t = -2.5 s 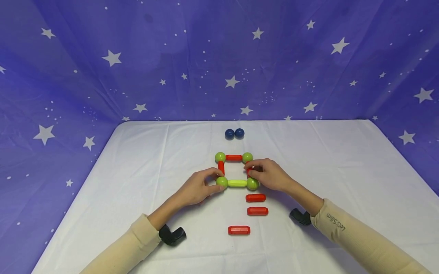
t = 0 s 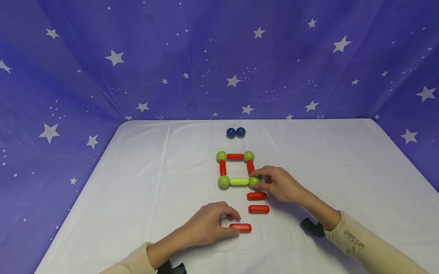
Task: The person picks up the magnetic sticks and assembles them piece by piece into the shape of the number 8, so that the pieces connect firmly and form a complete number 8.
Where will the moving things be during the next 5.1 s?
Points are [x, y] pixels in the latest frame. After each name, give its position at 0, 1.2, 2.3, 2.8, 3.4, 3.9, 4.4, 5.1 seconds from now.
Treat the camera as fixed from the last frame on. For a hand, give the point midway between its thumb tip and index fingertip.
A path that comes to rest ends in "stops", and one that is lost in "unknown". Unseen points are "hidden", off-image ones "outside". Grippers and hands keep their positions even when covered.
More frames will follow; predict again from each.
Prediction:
red magnetic stick: [241, 228] [219, 196] [225, 198] stops
left hand: [238, 229] [214, 198] [223, 196] [222, 197] [217, 156] [226, 128] [231, 133] [230, 134]

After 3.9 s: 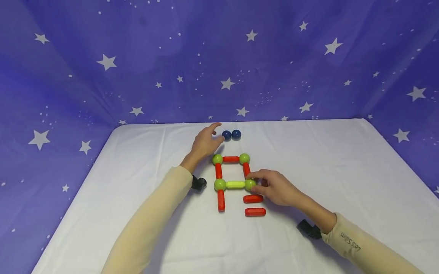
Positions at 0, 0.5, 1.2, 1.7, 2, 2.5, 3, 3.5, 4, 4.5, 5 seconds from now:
red magnetic stick: [255, 212] [255, 212] [255, 212] [255, 212] [255, 212] [255, 212] [255, 212] [255, 212] [255, 212] [255, 212] [244, 213]
dark blue ball: [226, 135] [227, 136] [226, 139] [216, 153] [220, 196] [221, 219] stops
left hand: [221, 130] [226, 135] [225, 136] [215, 152] [220, 194] [219, 218] [220, 217] [221, 217] [221, 217] stops
right hand: [248, 186] [248, 187] [248, 187] [248, 186] [248, 186] [248, 187] [248, 187] [250, 186] [254, 213] [256, 216] [247, 216]

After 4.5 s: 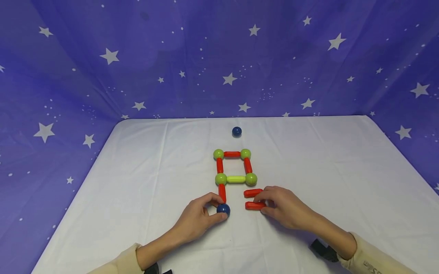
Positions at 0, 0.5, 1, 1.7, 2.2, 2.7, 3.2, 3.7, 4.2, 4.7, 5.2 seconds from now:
red magnetic stick: [255, 206] [245, 208] [240, 211] stops
dark blue ball: [237, 132] [237, 132] [237, 132] [237, 132] [237, 132] [237, 132] [237, 132] [237, 133] [240, 134] [250, 166] [262, 202]
right hand: [257, 210] [247, 210] [243, 214] [244, 211] [248, 163] [239, 132] [235, 128] [236, 131] [238, 134] [250, 167] [261, 204]

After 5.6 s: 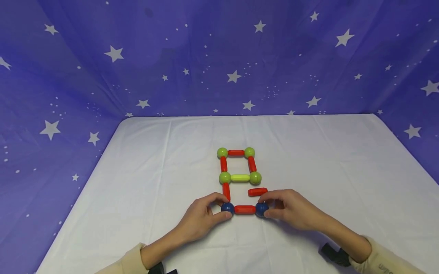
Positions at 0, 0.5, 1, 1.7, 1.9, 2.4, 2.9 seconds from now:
right hand: [261, 210] [261, 211] [259, 197] [258, 194] [258, 196] stops

